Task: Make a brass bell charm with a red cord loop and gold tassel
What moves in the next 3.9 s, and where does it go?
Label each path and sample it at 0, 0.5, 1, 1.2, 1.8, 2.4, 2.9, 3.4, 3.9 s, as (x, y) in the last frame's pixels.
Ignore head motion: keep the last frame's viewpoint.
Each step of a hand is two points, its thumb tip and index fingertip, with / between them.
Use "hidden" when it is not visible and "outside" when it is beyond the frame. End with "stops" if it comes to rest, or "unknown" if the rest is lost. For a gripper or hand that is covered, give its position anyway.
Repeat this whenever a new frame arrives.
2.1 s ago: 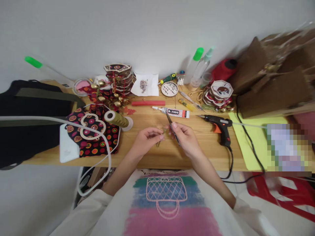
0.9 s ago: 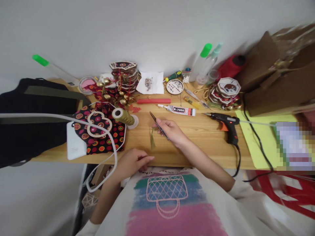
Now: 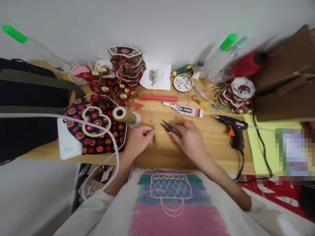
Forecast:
gold thread tassel: (155, 137) (161, 136) (166, 137) (168, 138) (172, 139) (173, 137) (176, 134) (177, 134) (178, 134)
left hand: (156, 130)/(154, 137) (164, 137)/(163, 143) (170, 137)/(167, 141) (172, 137)/(169, 142) (173, 137)/(171, 143) (173, 137)/(172, 143) (175, 135)/(176, 141) (177, 133)/(178, 136) (179, 131)/(175, 134)
right hand: (170, 133)/(173, 131) (166, 132)/(163, 132) (169, 132)/(168, 133) (170, 133)/(168, 132) (175, 133)/(174, 134) (175, 133)/(175, 137) (176, 130)/(178, 134) (177, 128)/(179, 131) (182, 122)/(180, 124)

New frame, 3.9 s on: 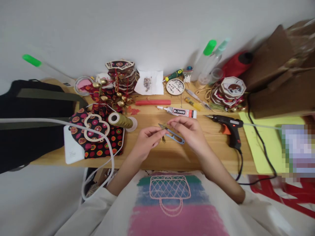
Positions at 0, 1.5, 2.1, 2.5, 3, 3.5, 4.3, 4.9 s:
gold thread tassel: (164, 134) (147, 148) stops
left hand: (168, 131)/(167, 135) (144, 147)/(144, 148) (137, 133)/(139, 130) (164, 133)/(165, 131) (171, 127)/(170, 128) (156, 123)/(154, 125) (184, 131)/(179, 131) (190, 134)/(183, 133)
right hand: (171, 123)/(169, 125) (183, 118)/(179, 120) (203, 110)/(185, 115) (204, 108)/(181, 112) (193, 107)/(172, 112) (176, 126)/(174, 127) (179, 131)/(182, 130) (184, 124)/(184, 124)

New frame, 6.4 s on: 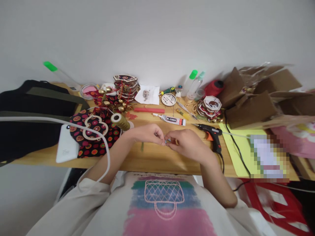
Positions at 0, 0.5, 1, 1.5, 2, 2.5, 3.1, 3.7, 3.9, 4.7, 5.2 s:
yellow lighter: (183, 114) (183, 114) (183, 114) (183, 114) (183, 114) (183, 114) (182, 112) (221, 86) (254, 78) (277, 74) (200, 88)
left hand: (165, 146)/(163, 147) (165, 146)/(162, 147) (167, 144)/(165, 145) (169, 139)/(165, 144) (166, 126)/(166, 130) (164, 121)/(165, 124) (164, 121)/(165, 123) (164, 122)/(164, 125) (164, 124)/(164, 128) (167, 127)/(167, 130) (166, 126)/(165, 130)
right hand: (168, 143)/(166, 143) (168, 142)/(166, 144) (169, 139)/(169, 143) (169, 139)/(169, 142) (169, 130)/(168, 133) (170, 127)/(168, 128) (185, 115)/(185, 112) (229, 92)/(208, 96) (256, 90)/(227, 93) (286, 85)/(254, 84) (193, 94)/(195, 95)

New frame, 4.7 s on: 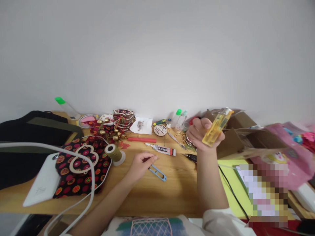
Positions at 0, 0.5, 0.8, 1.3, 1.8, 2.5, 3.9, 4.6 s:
yellow lighter: (217, 127) (182, 125) (176, 138) (173, 140) (175, 144) stops
left hand: (158, 158)/(158, 161) (157, 157)/(156, 160) (156, 156)/(155, 159) (157, 155)/(156, 159) (143, 129)/(143, 132) (131, 111)/(129, 112) (126, 127)/(122, 130) (120, 143)/(119, 144)
right hand: (224, 134)/(210, 130) (177, 130)/(180, 130) (179, 144)/(179, 144) (174, 142)/(177, 139) (172, 137)/(177, 138) stops

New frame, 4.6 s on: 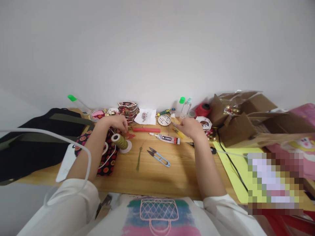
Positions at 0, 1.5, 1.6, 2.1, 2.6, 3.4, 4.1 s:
left hand: (125, 133)/(125, 134) (151, 141)/(155, 140) (151, 141)/(156, 140) (151, 141)/(156, 140) (151, 140)/(155, 138) (150, 136)/(152, 136) (150, 136)/(153, 137)
right hand: (175, 123)/(181, 127) (202, 105)/(196, 98) (189, 109)/(187, 108) (156, 161)/(154, 150) (163, 158)/(158, 158) (158, 156)/(157, 155) (159, 158)/(158, 154)

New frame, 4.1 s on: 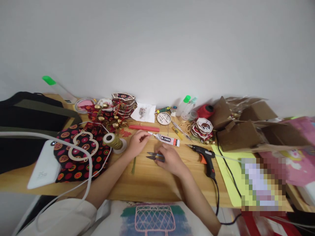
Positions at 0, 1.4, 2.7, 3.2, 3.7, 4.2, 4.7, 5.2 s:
brass bell with red cord loop: hidden hidden hidden hidden hidden (240, 116) (238, 116) (241, 126)
right hand: (156, 160)/(156, 155) (157, 159)/(153, 153) (239, 107)/(240, 107) (230, 108)/(229, 111) unknown

